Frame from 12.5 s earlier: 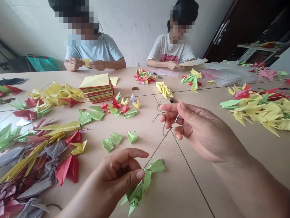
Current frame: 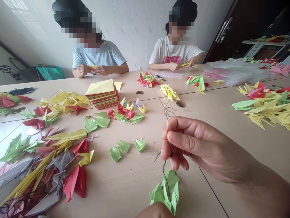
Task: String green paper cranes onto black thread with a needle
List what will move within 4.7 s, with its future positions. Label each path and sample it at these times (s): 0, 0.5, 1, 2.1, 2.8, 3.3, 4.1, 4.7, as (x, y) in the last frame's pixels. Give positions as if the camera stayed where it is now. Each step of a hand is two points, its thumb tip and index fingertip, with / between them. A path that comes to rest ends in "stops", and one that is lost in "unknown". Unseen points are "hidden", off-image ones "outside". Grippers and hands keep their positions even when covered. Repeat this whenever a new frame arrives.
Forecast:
needle with black thread: (168, 127) (160, 136) (143, 156) (158, 167) stops
right hand: (166, 134)/(170, 145) (159, 150)/(164, 159) (165, 141)/(164, 144) (165, 149)/(177, 144) (167, 152)/(180, 148) (166, 150)/(179, 147) (167, 156)/(182, 154) (166, 150)/(180, 148)

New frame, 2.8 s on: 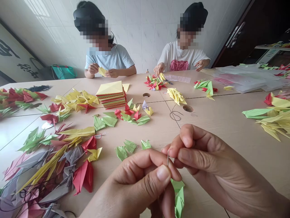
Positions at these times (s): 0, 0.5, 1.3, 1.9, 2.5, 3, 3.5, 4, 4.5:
right hand: (179, 153)/(191, 150) (177, 151)/(190, 149) (179, 157)/(193, 156) (178, 151)/(191, 150) (177, 154)/(193, 154) (178, 152)/(193, 152) (178, 157)/(194, 157) (179, 152)/(195, 153) (178, 156)/(193, 155)

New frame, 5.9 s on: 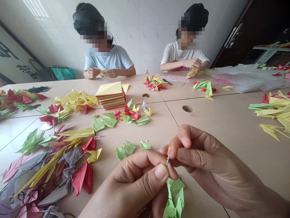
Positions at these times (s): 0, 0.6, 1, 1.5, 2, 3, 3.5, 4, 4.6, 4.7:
needle with black thread: (167, 163) (166, 161) (164, 159) (165, 159) (165, 160) (134, 166) (134, 165) (138, 168) (140, 167) (141, 167)
left hand: (166, 164)/(173, 175) (166, 165)/(172, 176) (165, 162)/(172, 172) (166, 164)/(171, 174) (167, 165)/(172, 176) (137, 150)/(143, 149) (142, 145)/(147, 145) (145, 151)/(149, 153) (145, 151)/(150, 155) (147, 150)/(150, 152)

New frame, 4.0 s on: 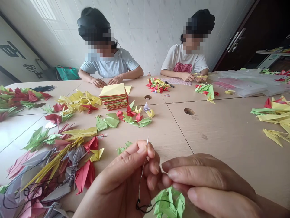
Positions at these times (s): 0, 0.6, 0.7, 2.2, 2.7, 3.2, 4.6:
needle with black thread: (143, 167) (145, 166) (145, 166) (143, 166) (143, 169) (142, 165) (179, 130)
left hand: (149, 150)/(154, 153) (150, 151)/(154, 154) (151, 149)/(155, 152) (150, 153)/(152, 152) (152, 155)/(156, 155) (149, 151)/(152, 157) (157, 150)/(155, 145)

